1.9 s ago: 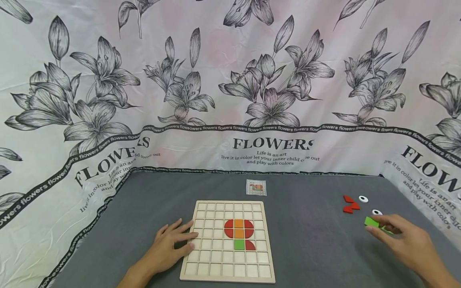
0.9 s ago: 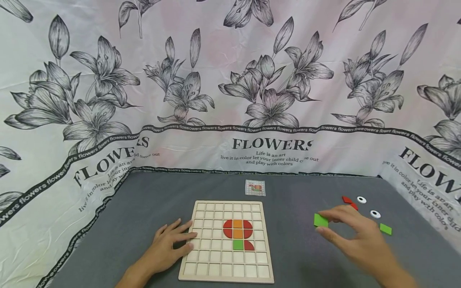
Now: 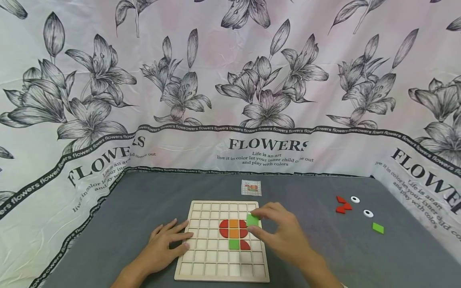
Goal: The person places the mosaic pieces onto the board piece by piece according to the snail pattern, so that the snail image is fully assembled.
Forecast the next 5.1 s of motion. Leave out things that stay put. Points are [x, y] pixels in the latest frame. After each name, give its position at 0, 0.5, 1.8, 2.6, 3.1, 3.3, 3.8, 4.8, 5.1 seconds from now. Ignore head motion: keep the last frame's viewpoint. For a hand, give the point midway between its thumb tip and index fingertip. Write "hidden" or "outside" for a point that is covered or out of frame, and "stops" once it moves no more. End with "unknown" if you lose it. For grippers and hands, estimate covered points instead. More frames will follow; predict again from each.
green square tile: [252, 221] [230, 228] [223, 244] stops
red quarter-circle tile: [341, 210] [341, 210] [341, 210] [341, 210] [341, 210] [341, 210] [341, 210] [334, 211] [328, 204]
right hand: [252, 223] [230, 228] [225, 240] [273, 207] [318, 192] [328, 190] [342, 200] [334, 210] [331, 204]

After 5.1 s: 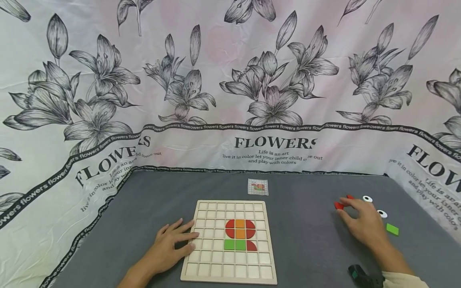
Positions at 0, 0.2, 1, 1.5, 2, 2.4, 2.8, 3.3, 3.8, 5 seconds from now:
red quarter-circle tile: [339, 206] [333, 203] [306, 203] [274, 209] [237, 223] [221, 229] [217, 238] [218, 243] stops
right hand: [341, 205] [336, 203] [308, 203] [276, 208] [241, 222] [225, 228] [221, 236] [221, 240] [222, 239] [300, 208]

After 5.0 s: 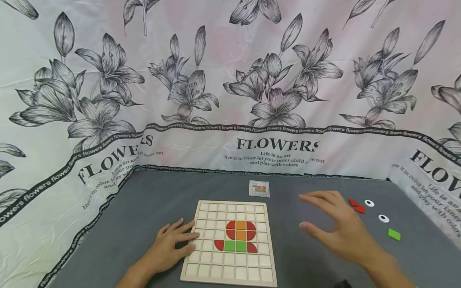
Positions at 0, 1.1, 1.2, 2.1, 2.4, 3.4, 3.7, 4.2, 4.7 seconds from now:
green square tile: [394, 234] [394, 234] [394, 234] [396, 233] [395, 224] [353, 203] [330, 203] [275, 207] [240, 212]
right hand: [302, 211] [396, 212] [398, 213] [392, 228] [392, 221] [349, 203] [328, 204] [275, 206] [240, 213]

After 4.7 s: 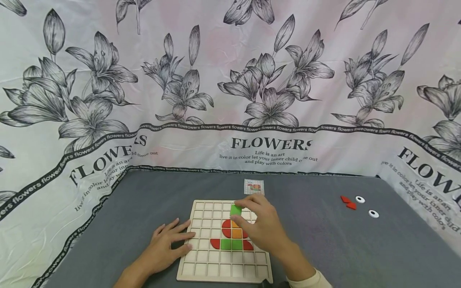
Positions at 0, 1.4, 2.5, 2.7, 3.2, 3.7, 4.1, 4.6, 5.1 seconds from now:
green square tile: [236, 210] [215, 231] stops
right hand: [236, 211] [215, 229] [252, 198] [269, 190] [309, 182] [344, 182] [357, 194] [352, 203] [346, 208]

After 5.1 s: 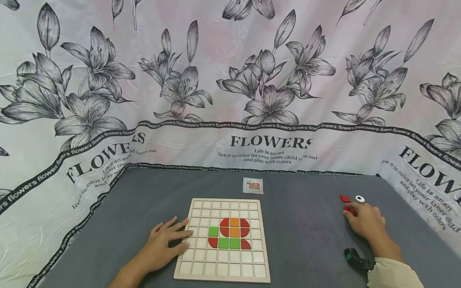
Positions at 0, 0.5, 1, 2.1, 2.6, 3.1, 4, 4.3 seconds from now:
red quarter-circle tile: [348, 210] [339, 195] [322, 190] [261, 200] [231, 207] [219, 214] [213, 221] [212, 222]
right hand: [345, 207] [336, 194] [319, 189] [259, 200] [229, 206] [218, 212] [217, 216] [216, 217]

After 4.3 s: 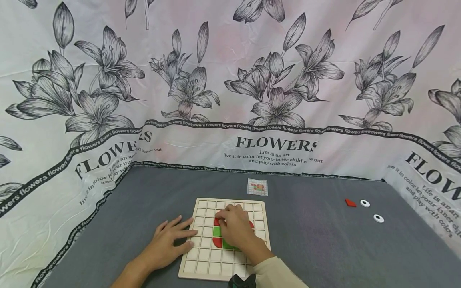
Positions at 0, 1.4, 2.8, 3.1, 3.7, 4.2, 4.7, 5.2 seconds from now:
red quarter-circle tile: [351, 203] [351, 203] [351, 203] [348, 201] [333, 208] [332, 208] [333, 202] [320, 193]
right hand: [221, 218] [256, 193] [346, 197] [344, 201] [334, 208] [332, 209] [335, 202] [322, 194]

